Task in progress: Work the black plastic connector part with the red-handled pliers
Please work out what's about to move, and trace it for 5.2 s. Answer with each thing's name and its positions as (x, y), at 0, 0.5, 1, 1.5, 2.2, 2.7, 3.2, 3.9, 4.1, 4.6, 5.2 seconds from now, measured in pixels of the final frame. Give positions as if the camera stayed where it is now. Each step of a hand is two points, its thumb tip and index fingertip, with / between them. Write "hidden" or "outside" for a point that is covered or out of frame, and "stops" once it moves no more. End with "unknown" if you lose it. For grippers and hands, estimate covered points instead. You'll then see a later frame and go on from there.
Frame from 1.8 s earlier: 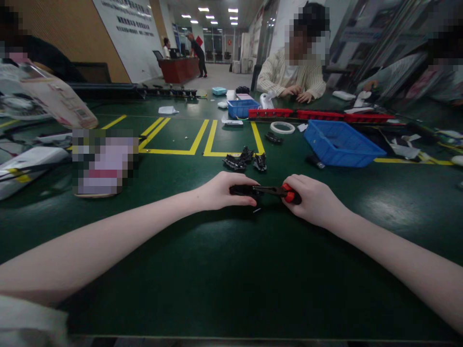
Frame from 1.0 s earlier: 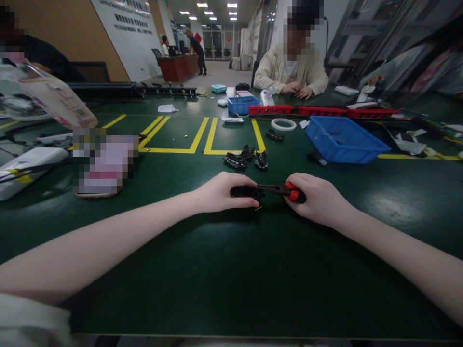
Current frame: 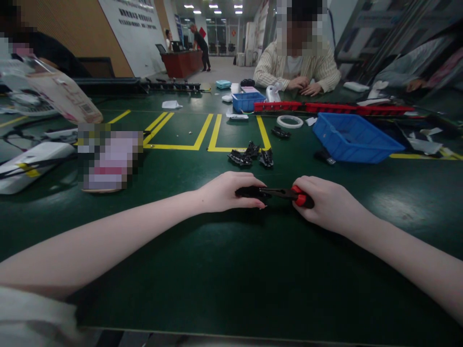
red-handled pliers: (295, 196) (294, 194) (294, 194) (294, 193) (297, 195) (296, 194) (294, 194) (299, 189) (303, 194) (316, 178) (301, 197)
black plastic connector part: (250, 193) (252, 192) (253, 192) (252, 191) (250, 195) (249, 190) (251, 186) (257, 185) (260, 182) (289, 174) (280, 196)
left hand: (263, 209)/(268, 191) (263, 209)/(269, 190) (264, 208)/(271, 190) (264, 207)/(269, 192) (263, 207)/(263, 203) (262, 209)/(268, 189) (261, 202)/(264, 185) (261, 201)/(263, 182) (258, 201)/(263, 177) (289, 188)/(290, 177) (324, 205)/(312, 192)
right hand: (297, 202)/(296, 198) (296, 200)/(294, 193) (295, 199)/(295, 195) (295, 199)/(295, 195) (299, 199)/(295, 193) (296, 199)/(294, 195) (293, 200)/(293, 197) (294, 194)/(297, 188) (296, 199)/(299, 189) (326, 181)/(311, 173) (317, 203)/(301, 195)

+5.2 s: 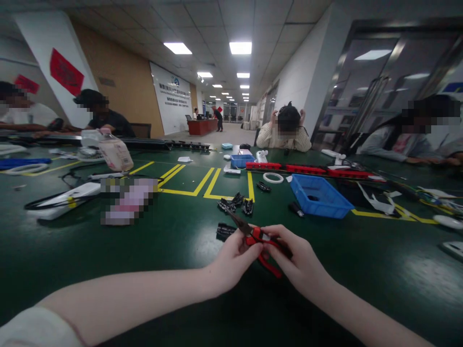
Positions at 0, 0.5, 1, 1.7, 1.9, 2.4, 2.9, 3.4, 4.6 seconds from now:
red-handled pliers: (256, 237) (253, 238) (275, 223) (277, 233) (273, 231) (273, 228) (274, 224) (258, 235) (275, 224)
left hand: (267, 243)/(265, 234) (267, 247)/(269, 237) (253, 257)/(259, 248) (238, 252)/(240, 251) (234, 255)/(234, 253) (232, 228)/(231, 226) (229, 226)/(226, 228) (265, 250)/(275, 235) (244, 240)/(245, 218)
right hand: (267, 243)/(257, 236) (268, 249)/(259, 243) (279, 239)/(275, 208) (282, 238)/(274, 223) (283, 232)/(273, 218) (285, 225)/(283, 226) (289, 222)/(286, 223) (269, 249)/(263, 239) (280, 232)/(275, 215)

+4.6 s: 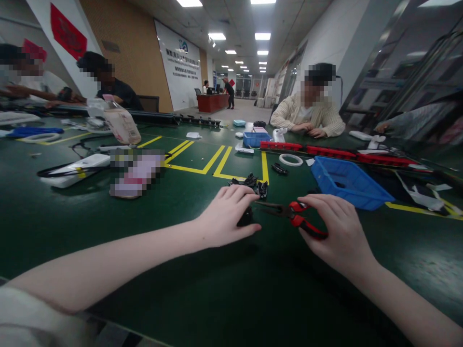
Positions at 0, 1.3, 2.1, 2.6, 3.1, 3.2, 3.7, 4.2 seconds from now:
red-handled pliers: (296, 213) (281, 220) (281, 218) (282, 218) (280, 220) (282, 219) stops
left hand: (259, 227)/(260, 203) (251, 230)/(249, 215) (249, 225)/(257, 214) (243, 219)/(259, 204) (251, 228)/(261, 210) (251, 228)/(261, 209) (253, 226)/(258, 214) (252, 231)/(256, 214)
right hand: (301, 222)/(297, 203) (280, 231)/(284, 214) (281, 231)/(283, 214) (281, 231)/(282, 214) (280, 232)/(282, 215) (280, 232)/(282, 214) (282, 230)/(284, 214) (284, 231)/(286, 213)

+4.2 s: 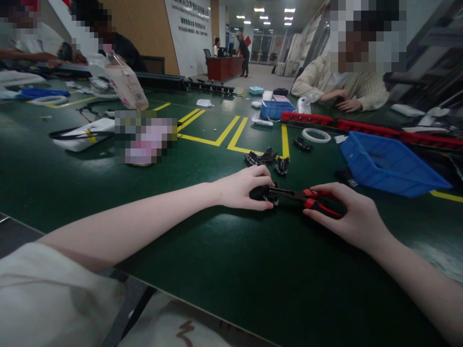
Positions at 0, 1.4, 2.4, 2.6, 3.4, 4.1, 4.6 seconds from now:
red-handled pliers: (309, 199) (309, 200) (319, 192) (319, 193) (310, 199) stops
left hand: (271, 208)/(276, 191) (271, 210)/(273, 190) (274, 202)/(274, 188) (274, 205)/(272, 191) (273, 205)/(273, 192) (275, 200)/(274, 191) (275, 199)/(274, 190)
right hand: (307, 211)/(310, 192) (306, 212)/(311, 194) (314, 205)/(322, 188) (314, 205)/(321, 189) (308, 210)/(313, 194) stops

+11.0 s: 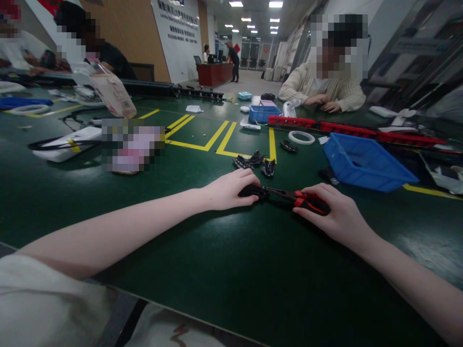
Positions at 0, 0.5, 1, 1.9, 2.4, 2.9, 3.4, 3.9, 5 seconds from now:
left hand: (257, 199)/(261, 190) (257, 199)/(260, 190) (256, 199)/(270, 186) (256, 200)/(266, 185) (256, 198)/(262, 189) (256, 198)/(263, 188) (254, 197)/(269, 184) stops

